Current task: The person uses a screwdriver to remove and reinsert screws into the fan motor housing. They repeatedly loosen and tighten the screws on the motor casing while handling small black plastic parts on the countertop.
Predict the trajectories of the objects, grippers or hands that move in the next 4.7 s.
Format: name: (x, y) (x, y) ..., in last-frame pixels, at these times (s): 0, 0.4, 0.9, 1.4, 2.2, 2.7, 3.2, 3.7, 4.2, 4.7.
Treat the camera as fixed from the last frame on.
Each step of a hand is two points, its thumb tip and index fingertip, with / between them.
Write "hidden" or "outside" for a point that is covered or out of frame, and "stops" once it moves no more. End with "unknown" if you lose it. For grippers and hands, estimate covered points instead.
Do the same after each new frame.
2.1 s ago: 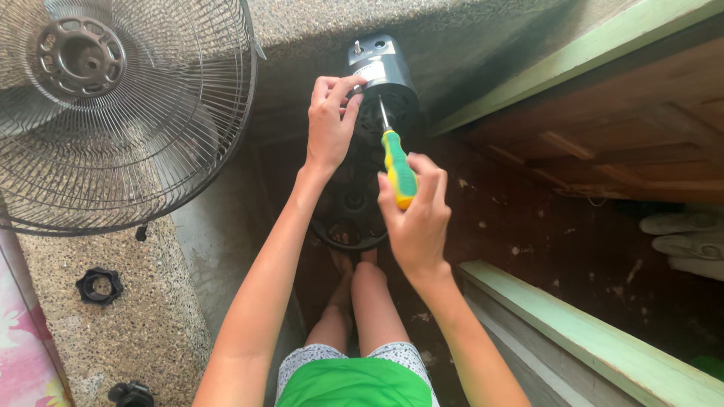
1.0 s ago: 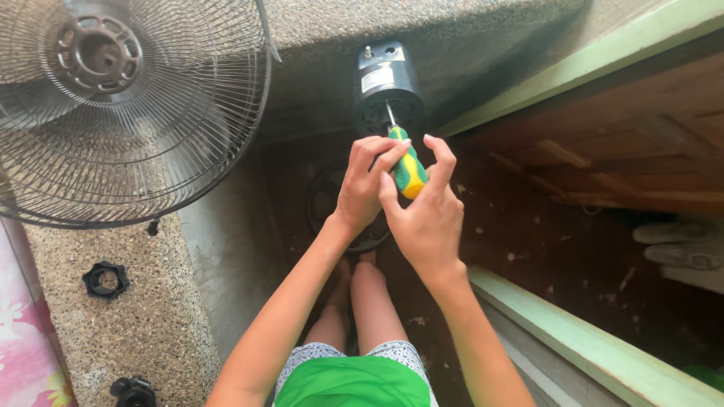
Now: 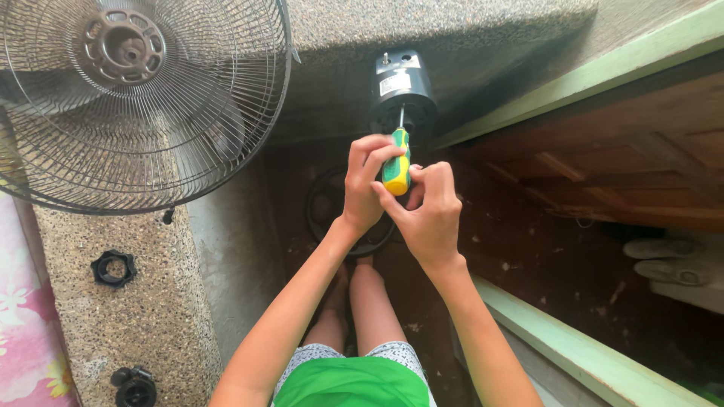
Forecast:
green and yellow screwdriver: (398, 154) (407, 149) (410, 152) (411, 161) (403, 262) (401, 279) (307, 274) (156, 389) (162, 374) outside
round black plastic blade cap: (136, 393) (136, 393) (136, 393) (136, 393) (136, 393) (136, 393) (136, 393) (136, 393) (149, 404) outside
left hand: (400, 167)/(398, 147) (375, 143)/(379, 113) (389, 81)/(390, 104) (397, 82)/(353, 90) (386, 178)/(345, 159) (376, 189)/(350, 159) (215, 295)/(213, 289) (160, 390)/outside (182, 390)/outside (174, 396)/outside
right hand: (381, 188)/(412, 169) (399, 184)/(410, 158) (395, 188)/(406, 162) (399, 185)/(423, 178) (399, 291)/(402, 259) (434, 305)/(418, 270) (316, 300)/(315, 266) (172, 403)/(160, 375) (178, 384)/(159, 361) outside

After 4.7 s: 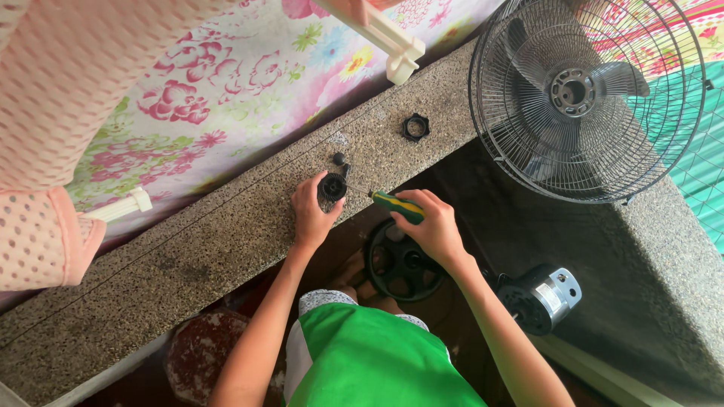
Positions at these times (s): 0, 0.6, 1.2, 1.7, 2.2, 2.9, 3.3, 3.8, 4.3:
green and yellow screwdriver: (389, 202) (366, 203) (375, 204) (379, 203) (375, 203) (373, 204) (373, 206) (378, 204) (380, 205)
left hand: (343, 200)/(325, 172) (342, 199)/(325, 172) (341, 199)/(321, 172) (329, 191)/(316, 171) (309, 183)/(320, 181) (314, 182)/(322, 181) (317, 183)/(324, 182) stops
right hand: (395, 215)/(400, 195) (369, 217)/(372, 198) (375, 218)/(381, 198) (383, 216)/(389, 196) (382, 216)/(388, 197) (379, 218)/(386, 198) (379, 220)/(385, 199) (384, 219)/(391, 198) (387, 219)/(394, 199)

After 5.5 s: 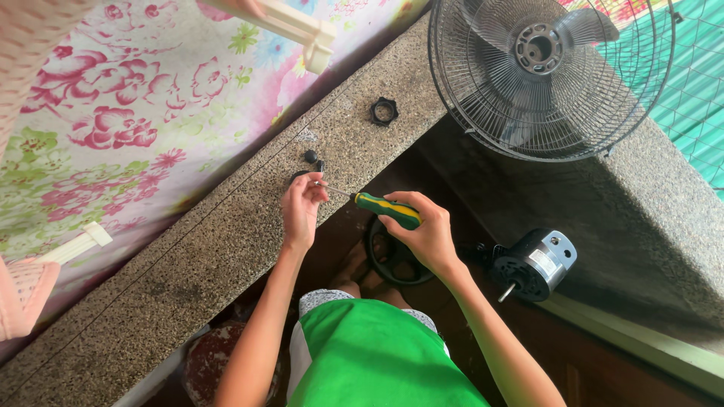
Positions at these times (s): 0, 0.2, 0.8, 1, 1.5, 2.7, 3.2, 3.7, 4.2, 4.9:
green and yellow screwdriver: (374, 205) (403, 210) (567, 338) (591, 369) (581, 378) (578, 311) (574, 305) (570, 304) (549, 290) (542, 292)
small metal screw: (321, 182) (347, 177) (553, 263) (587, 290) (585, 311) hidden hidden hidden hidden hidden
left hand: (301, 179)/(318, 176) (336, 177)/(353, 174) (516, 274)/(546, 256) (534, 265)/(562, 256) (557, 237)/(558, 228) (564, 233)/(558, 224) (567, 237)/(560, 227) (566, 234)/(560, 225) (554, 237)/(555, 223) (552, 280)/(544, 300)
right hand: (383, 220)/(389, 197) (411, 227)/(420, 205) (562, 354)/(583, 350) (585, 384)/(606, 384) (575, 389)/(591, 394) (565, 312)/(585, 319) (554, 305)/(576, 314) (557, 300)/(573, 317) (545, 295)/(543, 299) (547, 304)/(536, 288)

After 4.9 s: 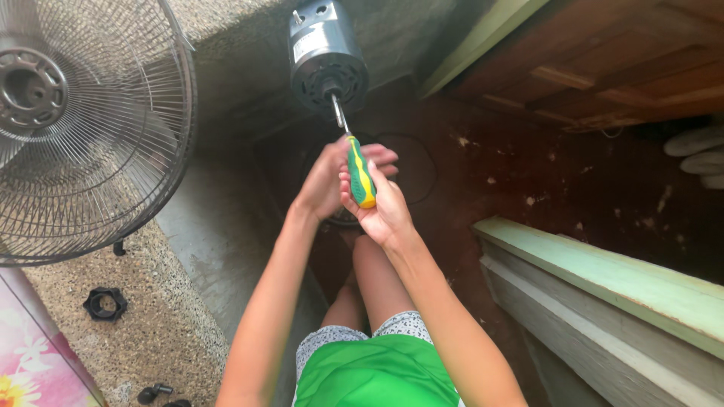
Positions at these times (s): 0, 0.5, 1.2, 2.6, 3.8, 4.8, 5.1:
green and yellow screwdriver: (356, 162) (358, 162) (353, 161) (353, 157) (352, 166) (386, 180) (321, 165)
left hand: (343, 145)/(373, 154) (345, 149)/(369, 154) (345, 134)/(362, 151) (297, 100)/(287, 99) (294, 112)/(285, 110) (303, 140)/(297, 136) (304, 171)/(295, 169)
right hand: (373, 161)/(351, 165) (375, 167)/(352, 176) (349, 170)/(345, 171) (371, 155)/(344, 171) (360, 162)/(342, 175) (379, 196)/(384, 196) (314, 185)/(320, 177)

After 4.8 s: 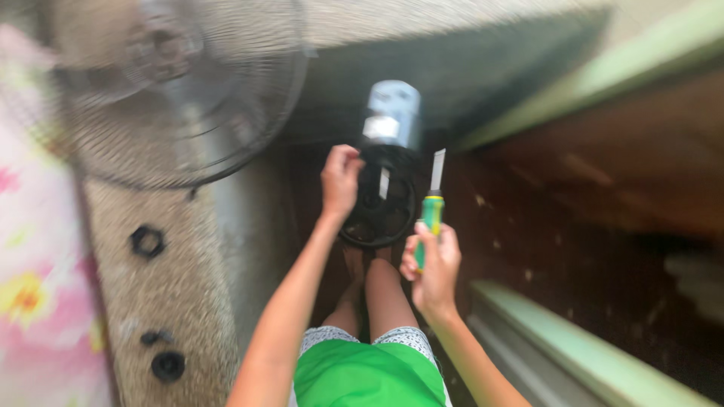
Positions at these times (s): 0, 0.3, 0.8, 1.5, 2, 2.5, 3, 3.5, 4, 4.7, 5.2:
green and yellow screwdriver: (431, 215) (380, 185) (374, 184) (373, 204) (135, 265) (142, 259) (151, 250) (179, 245) (271, 208) (403, 240) (401, 240)
small metal screw: hidden hidden hidden hidden hidden hidden hidden hidden hidden (374, 178) (359, 187)
left hand: (357, 160)/(353, 155) (349, 186)/(342, 182) (352, 205)/(348, 198) (320, 204)/(322, 205) (108, 257)/(109, 256) (105, 236)/(99, 239) (98, 242)/(95, 241) (93, 233)/(92, 229) (209, 236)/(203, 236) (366, 178)/(373, 177) (355, 178)/(365, 184)
right hand: (421, 226)/(424, 228) (370, 201)/(374, 195) (365, 201)/(378, 190) (367, 217)/(375, 200) (137, 282)/(144, 264) (141, 278)/(148, 259) (152, 270)/(162, 253) (177, 264)/(189, 247) (261, 225)/(274, 211) (396, 250)/(402, 240) (398, 252)/(403, 233)

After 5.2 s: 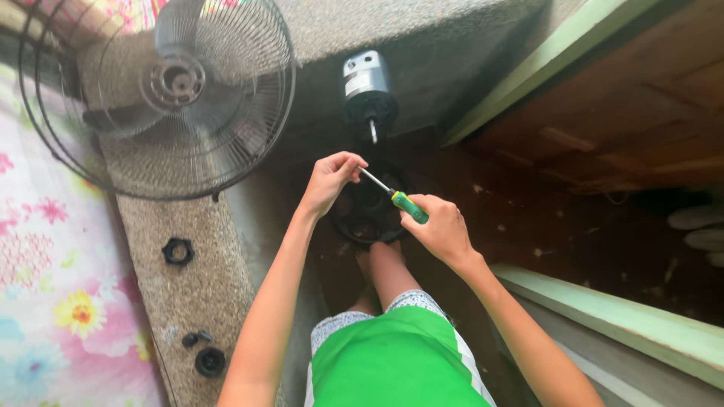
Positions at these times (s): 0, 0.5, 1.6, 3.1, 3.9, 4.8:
green and yellow screwdriver: (404, 203) (398, 206) (402, 202) (398, 154) stops
left hand: (356, 159)/(364, 164) (356, 167)/(360, 171) (369, 160)/(369, 158) (347, 122)/(340, 102) (412, 169)/(411, 193) (397, 157)/(406, 174)
right hand: (403, 214)/(405, 199) (401, 216)/(403, 202) (399, 210)/(405, 198) (392, 151)/(398, 153) (403, 151)/(397, 158) (408, 147)/(400, 161)

